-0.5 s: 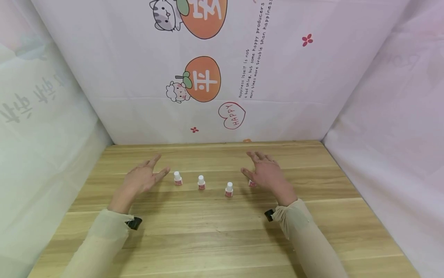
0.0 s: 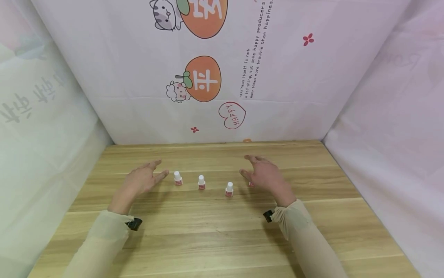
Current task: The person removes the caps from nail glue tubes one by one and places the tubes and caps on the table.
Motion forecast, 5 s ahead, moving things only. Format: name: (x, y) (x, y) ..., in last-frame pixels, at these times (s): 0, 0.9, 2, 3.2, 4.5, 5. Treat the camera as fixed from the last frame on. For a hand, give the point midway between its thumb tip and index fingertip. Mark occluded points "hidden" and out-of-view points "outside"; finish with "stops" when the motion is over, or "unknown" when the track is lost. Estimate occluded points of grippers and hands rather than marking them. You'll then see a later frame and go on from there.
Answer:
left hand: (169, 165) (169, 170) (171, 173) (174, 177) (178, 181) (178, 181)
right hand: (247, 163) (243, 166) (236, 168) (225, 173) (215, 179) (212, 183)

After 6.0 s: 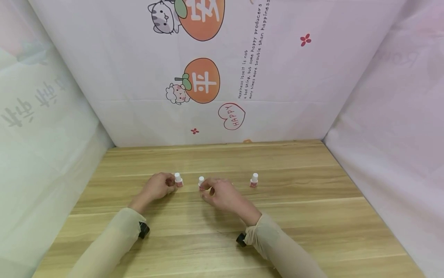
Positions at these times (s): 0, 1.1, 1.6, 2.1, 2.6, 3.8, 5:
small nail glue bottle with pink label: (179, 183) (179, 184) (179, 187) (179, 189) (181, 191) (184, 194) (184, 195)
white nail glue cap: (178, 176) (177, 178) (177, 180) (178, 182) (179, 184) (182, 187) (183, 188)
left hand: (181, 185) (183, 187) (181, 190) (182, 193) (183, 195) (186, 198) (185, 198)
right hand: (206, 192) (206, 192) (206, 192) (206, 191) (205, 191) (203, 191) (193, 191)

